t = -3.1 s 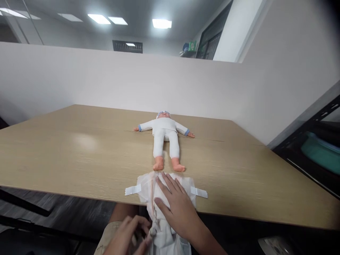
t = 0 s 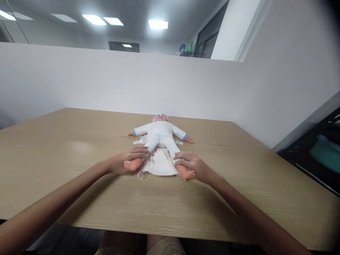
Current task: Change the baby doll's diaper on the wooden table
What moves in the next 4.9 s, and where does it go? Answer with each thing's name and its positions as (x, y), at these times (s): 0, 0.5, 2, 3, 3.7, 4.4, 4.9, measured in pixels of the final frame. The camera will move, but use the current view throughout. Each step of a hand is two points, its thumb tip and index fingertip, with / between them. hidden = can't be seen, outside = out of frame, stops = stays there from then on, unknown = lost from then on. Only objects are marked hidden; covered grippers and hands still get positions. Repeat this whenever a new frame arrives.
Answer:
white disposable diaper: (160, 159) (160, 159) (162, 149) (162, 158) (162, 156) (163, 155) (160, 152)
left hand: (141, 170)/(150, 160) (137, 169)/(152, 164) (153, 132)/(153, 142) (178, 151)/(174, 142) (178, 152)/(174, 142) (173, 145)/(172, 134) (141, 152)/(137, 151)
right hand: (182, 166)/(175, 167) (185, 166)/(175, 166) (170, 136)/(168, 140) (183, 157)/(188, 159) (176, 138)/(179, 145) (175, 151)/(170, 140) (175, 144)/(169, 137)

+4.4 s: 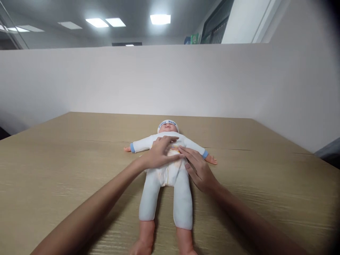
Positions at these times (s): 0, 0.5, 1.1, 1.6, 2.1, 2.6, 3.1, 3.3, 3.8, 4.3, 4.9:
white disposable diaper: (168, 169) (166, 163) (164, 167) (167, 166) (162, 164) (167, 164) (167, 165) (167, 164) (167, 167) stops
left hand: (182, 156)/(180, 140) (142, 161)/(138, 160) (148, 142)/(139, 152) (156, 144)/(154, 146) (153, 158)/(152, 159) (166, 183)/(154, 181) (163, 179)/(158, 180) (163, 180)/(155, 182) (159, 173)/(150, 165) (160, 176)/(159, 173) (151, 175)/(153, 168)
right hand: (184, 162)/(178, 149) (184, 155)/(176, 145) (150, 156)/(151, 141) (158, 145)/(154, 139) (172, 166)/(165, 162) (173, 184)/(177, 189) (172, 186)/(171, 185) (172, 185)/(173, 186) (176, 176)/(182, 175) (172, 178)/(177, 183) (186, 185)/(184, 176)

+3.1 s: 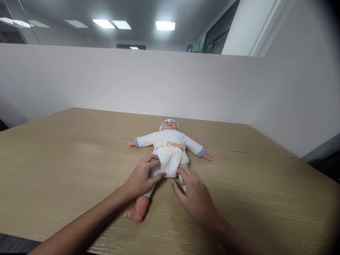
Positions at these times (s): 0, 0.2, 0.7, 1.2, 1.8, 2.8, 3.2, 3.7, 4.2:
baby doll in white outfit: (169, 147) (169, 147) (169, 147) (169, 147) (169, 147) (171, 151) (206, 224) outside outside
white disposable diaper: (170, 160) (170, 160) (170, 162) (170, 162) (171, 162) (173, 164) (173, 164) (173, 164) outside
left hand: (166, 172)/(161, 173) (166, 173)/(159, 174) (163, 166)/(154, 159) (165, 168)/(163, 167) (156, 167)/(158, 162) (152, 145)/(147, 143) (150, 208)/(145, 195) outside outside
right hand: (174, 179)/(173, 178) (174, 178)/(175, 179) (178, 170)/(183, 169) (175, 172)/(178, 177) (188, 178)/(185, 170) (187, 147)/(188, 146) (207, 188)/(202, 177) outside outside

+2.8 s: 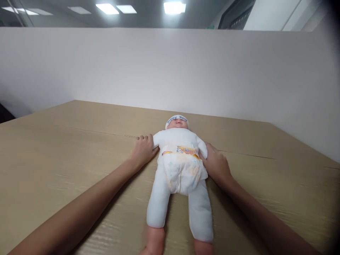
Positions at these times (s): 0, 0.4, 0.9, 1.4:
baby doll in white outfit: (180, 153) outside hidden outside
white disposable diaper: (182, 169) (182, 169) (182, 169) outside
left hand: (158, 146)/(153, 143) (154, 242)/(147, 218) unknown
right hand: (199, 151)/(201, 148) (233, 215)/(222, 193) unknown

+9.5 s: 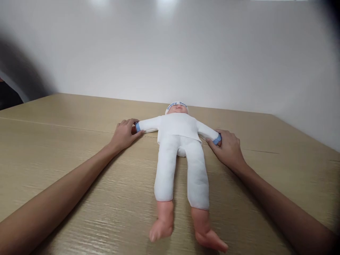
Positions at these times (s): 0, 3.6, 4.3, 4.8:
baby doll in white outfit: (179, 139) (186, 154) (185, 148) (189, 145)
left hand: (144, 131)/(139, 123) outside (186, 212)/(209, 214) (239, 212)/(246, 183)
right hand: (208, 138)/(213, 132) outside/(174, 251) outside/(173, 246) (166, 240)/(167, 197)

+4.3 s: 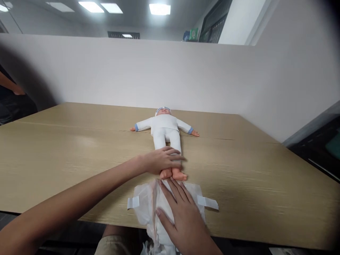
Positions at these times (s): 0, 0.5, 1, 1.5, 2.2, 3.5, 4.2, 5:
baby doll in white outfit: (165, 132) (162, 125) (158, 121) (161, 121) (160, 123) (157, 119) (162, 125) (161, 130)
white disposable diaper: (165, 220) (165, 199) (163, 163) (157, 175) (160, 177) hidden (158, 152) (158, 152)
left hand: (167, 170)/(180, 169) (180, 148)/(186, 140) (177, 129)/(181, 120) (173, 119)/(174, 112) (172, 117)/(172, 111) (165, 109)/(167, 103) (172, 145)/(176, 133) (132, 160)/(151, 155)
right hand: (159, 208)/(158, 182) (155, 181)/(156, 164) (154, 141)/(154, 134) (152, 148)/(153, 139) (152, 151)/(149, 144) unknown

